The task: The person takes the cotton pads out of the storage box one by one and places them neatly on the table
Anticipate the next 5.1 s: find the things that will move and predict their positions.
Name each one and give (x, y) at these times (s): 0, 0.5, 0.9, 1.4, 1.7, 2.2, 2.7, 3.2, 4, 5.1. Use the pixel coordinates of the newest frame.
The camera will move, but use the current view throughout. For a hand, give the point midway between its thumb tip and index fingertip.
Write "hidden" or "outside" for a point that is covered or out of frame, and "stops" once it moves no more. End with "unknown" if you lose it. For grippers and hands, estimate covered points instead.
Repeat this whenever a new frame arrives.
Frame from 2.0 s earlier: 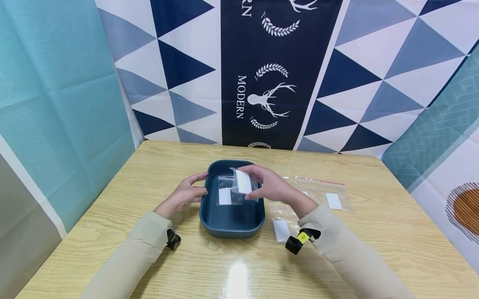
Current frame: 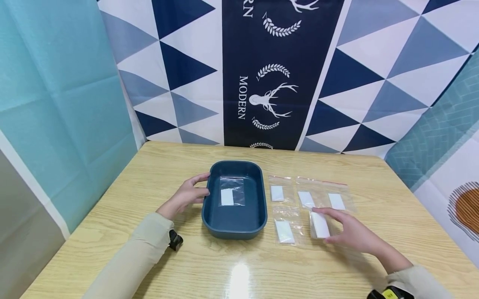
white cotton pad in clear zip bag: (320, 225) (320, 233) (318, 235) stops
right hand: (325, 225) (326, 236) (326, 238) (322, 219) (315, 209) (304, 197) (292, 192) (276, 181) (255, 164) (236, 156)

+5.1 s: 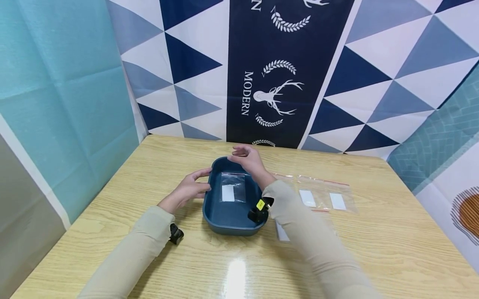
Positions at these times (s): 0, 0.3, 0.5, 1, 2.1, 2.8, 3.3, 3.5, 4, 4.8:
white cotton pad in clear zip bag: (231, 190) (231, 190) (231, 190) (229, 189) (226, 186) (227, 180) (230, 173) (233, 172) (236, 171) (261, 183)
right hand: (239, 153) (236, 160) (234, 165) (232, 183) (234, 185) (235, 179) (239, 173) (241, 170) (244, 169) (270, 180)

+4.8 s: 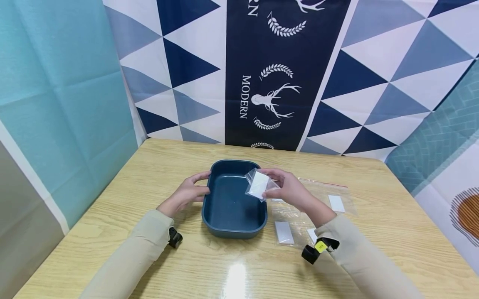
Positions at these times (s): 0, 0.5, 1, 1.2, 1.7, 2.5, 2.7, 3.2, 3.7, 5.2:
white cotton pad in clear zip bag: (259, 185) (283, 196) (312, 201) (321, 206) (344, 217) (351, 233) (353, 234) (348, 231) (347, 230) (353, 239)
right hand: (268, 182) (291, 193) (321, 197) (332, 202) (352, 213) (362, 226) (363, 227) (358, 234) (354, 233) (359, 243)

